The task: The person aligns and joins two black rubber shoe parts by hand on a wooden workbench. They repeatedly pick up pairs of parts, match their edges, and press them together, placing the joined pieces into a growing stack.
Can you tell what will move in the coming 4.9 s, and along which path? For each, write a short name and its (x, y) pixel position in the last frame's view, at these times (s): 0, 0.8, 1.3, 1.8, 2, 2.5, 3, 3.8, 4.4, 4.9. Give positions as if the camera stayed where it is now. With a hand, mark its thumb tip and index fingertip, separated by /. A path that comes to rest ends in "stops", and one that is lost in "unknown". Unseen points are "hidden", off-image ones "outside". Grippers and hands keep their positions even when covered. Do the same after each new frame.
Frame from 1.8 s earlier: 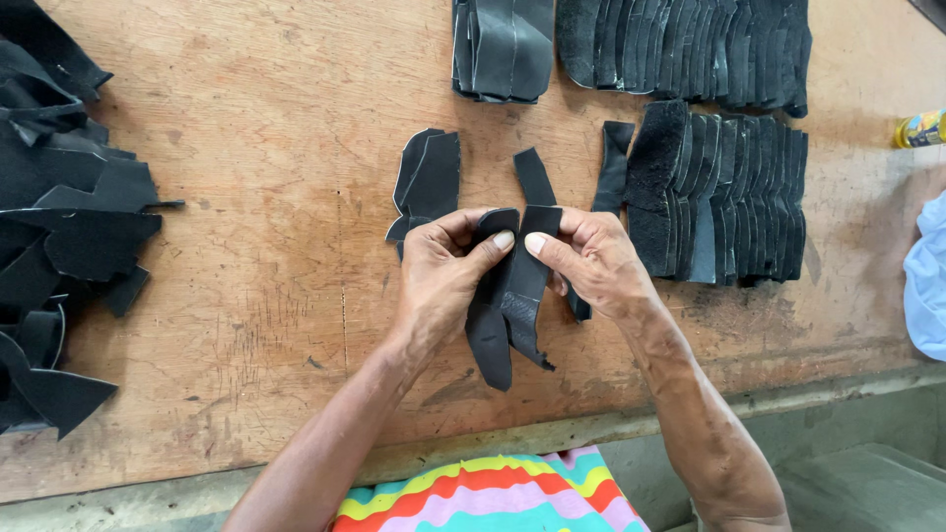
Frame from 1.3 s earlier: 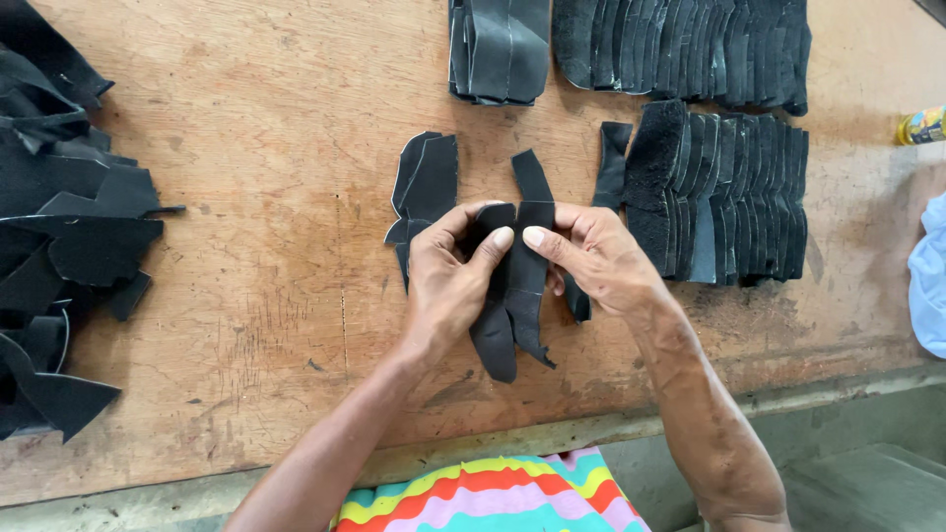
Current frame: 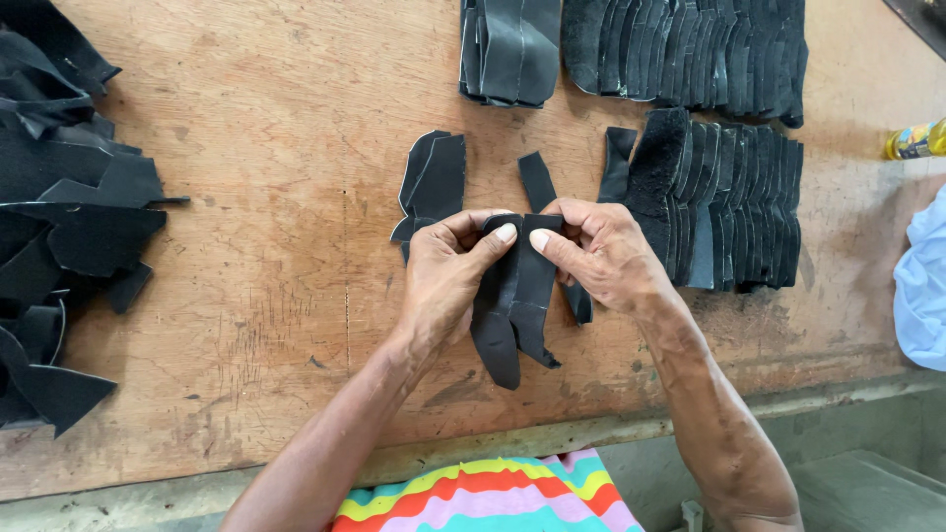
joined two-part black shoe panel: (514, 296) (514, 300) (514, 302) (521, 292) (519, 296) (526, 263) (535, 240) (542, 238) (536, 233) (524, 221)
left hand: (512, 232)/(516, 221) (515, 234)/(520, 224) (514, 239)/(519, 228) (515, 244)/(521, 225) (516, 244)/(520, 231) (530, 258)/(531, 225) (526, 258)/(521, 225) (527, 261)/(527, 239) (523, 254)/(522, 228) (515, 241)/(516, 215)
right hand: (534, 235)/(534, 244) (534, 236)/(532, 246) (531, 238)/(535, 243) (549, 237)/(536, 240) (544, 244)/(532, 241) (553, 220)/(547, 220) (550, 258)/(533, 243) (556, 258)/(539, 259) (548, 258)/(536, 243) (541, 259)/(523, 239)

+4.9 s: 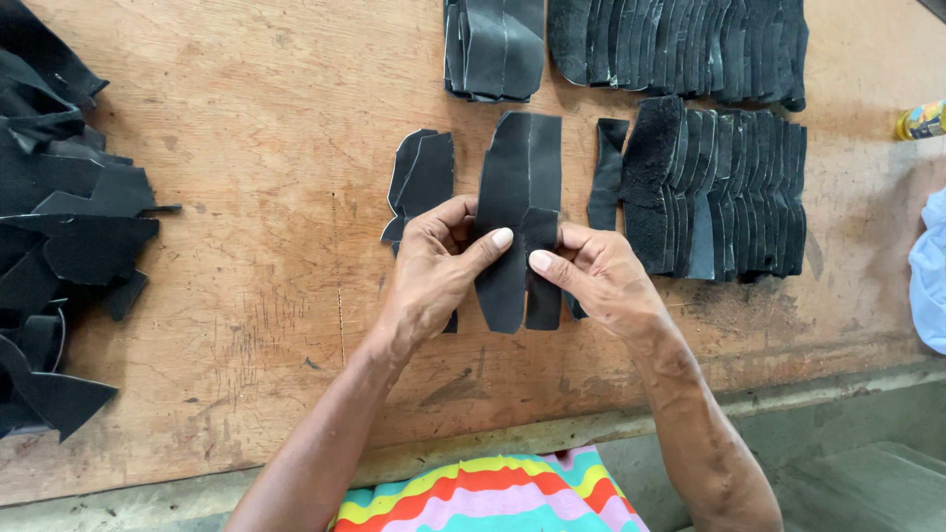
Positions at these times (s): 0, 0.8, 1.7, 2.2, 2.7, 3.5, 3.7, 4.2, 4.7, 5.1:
joined two-part black shoe panel: (520, 217) (524, 219) (523, 215) (522, 217) (532, 222) (541, 227) (543, 223) (507, 217) (550, 247) (540, 171)
left hand: (511, 238)/(512, 211) (513, 245)/(513, 210) (518, 242)/(509, 203) (512, 242)/(514, 213) (518, 242)/(522, 214) (523, 247)/(525, 213) (522, 242)/(529, 212) (505, 226)/(494, 189) (409, 188)/(491, 199) (491, 245)/(508, 182)
right hand: (538, 255)/(520, 235) (539, 256)/(523, 237) (537, 253)/(524, 230) (542, 243)/(529, 223) (548, 236)/(532, 225) (542, 240)/(536, 237) (563, 231)/(543, 224) (589, 241)/(541, 224) (619, 240)/(616, 218) (563, 244)/(567, 208)

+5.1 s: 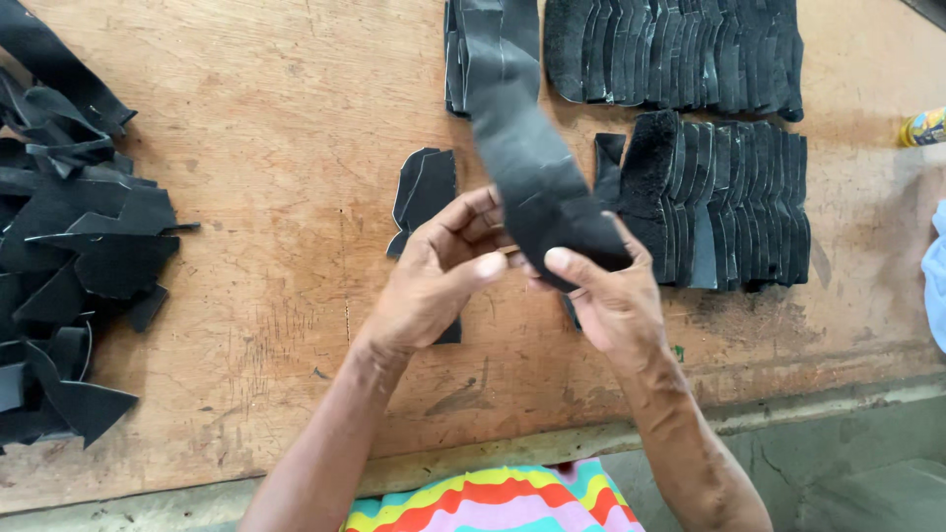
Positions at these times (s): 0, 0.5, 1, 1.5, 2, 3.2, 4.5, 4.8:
joined two-part black shoe panel: (541, 185) (561, 262) (539, 288) (531, 295) (527, 296) (537, 300) stops
left hand: (492, 256)/(509, 195) (491, 253)/(458, 212) (524, 268)/(529, 239) (520, 264)/(521, 250) (519, 263)/(512, 250) (525, 269)/(522, 239) (524, 255)/(518, 232) (525, 256)/(519, 230)
right hand: (565, 254)/(569, 220) (635, 298)/(625, 276) (562, 269)/(549, 221) (543, 277)/(540, 233) (537, 271)/(542, 232) (537, 269)/(537, 228) (548, 257)/(551, 231) (550, 260)/(548, 233)

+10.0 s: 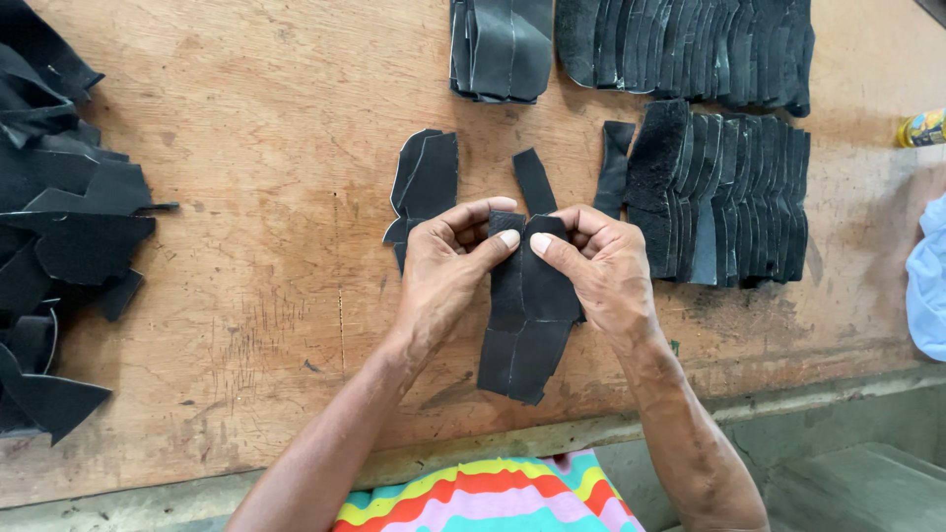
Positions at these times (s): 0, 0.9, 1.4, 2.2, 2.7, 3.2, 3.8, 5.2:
joined two-part black shoe panel: (528, 306) (529, 308) (531, 312) (532, 314) (535, 311) (510, 289) (495, 310) (509, 7)
wide black shoe piece: (433, 192) (433, 192) (433, 192) (433, 192) (433, 192) (433, 192) (433, 192) (434, 219)
left hand: (515, 235)/(516, 204) (513, 238)/(517, 226) (516, 245)/(522, 235) (512, 247)/(518, 240) (504, 223)/(523, 232) (505, 235)/(510, 222) (464, 200)/(465, 215) (384, 206)/(376, 141)
right hand: (537, 241)/(535, 229) (537, 244)/(530, 234) (535, 246)/(526, 241) (533, 246)/(528, 244) (554, 232)/(537, 245) (526, 264)/(516, 235) (521, 334)/(517, 291) (440, 219)/(434, 169)

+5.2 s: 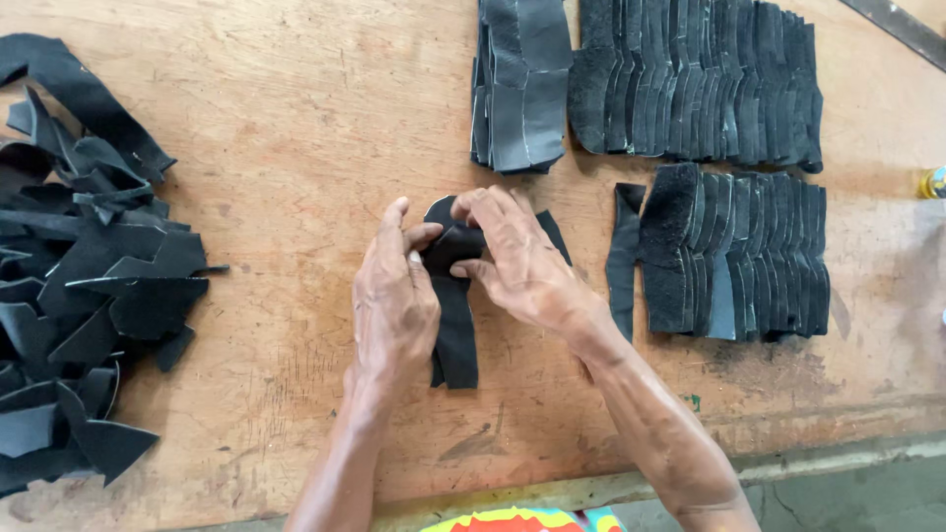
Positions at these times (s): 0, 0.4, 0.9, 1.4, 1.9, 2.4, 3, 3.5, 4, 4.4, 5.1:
wide black shoe piece: (454, 281) (494, 448) (513, 311) (495, 287) (509, 290) (501, 283) (503, 301) (491, 308) (507, 309) (500, 299) (504, 308)
narrow black strip with a bulge: (556, 241) (556, 241) (556, 241) (566, 308) (553, 308) (539, 304) stops
narrow black strip with a curled end: (622, 263) (622, 263) (622, 263) (622, 263) (622, 263) (604, 281) (595, 288) (621, 316) (571, 345) (565, 307) (554, 321)
left hand: (409, 258)/(403, 200) (448, 293)/(436, 210) (503, 307)/(515, 283) (485, 288)/(485, 252) (488, 301)/(493, 244) (489, 286)/(497, 258) (502, 303)/(508, 278) (496, 273)/(506, 257) (506, 293)/(514, 269) (504, 282)/(513, 277) (512, 295)/(518, 264)
right hand: (461, 270)/(456, 225) (536, 455)/(514, 443) (548, 277)/(576, 225) (534, 312)/(566, 281) (551, 317)/(575, 269) (576, 307)/(598, 271) (571, 295)/(603, 263) (608, 292)/(602, 279) (563, 308)/(554, 281) (554, 294)/(548, 274) (547, 300)/(545, 274)

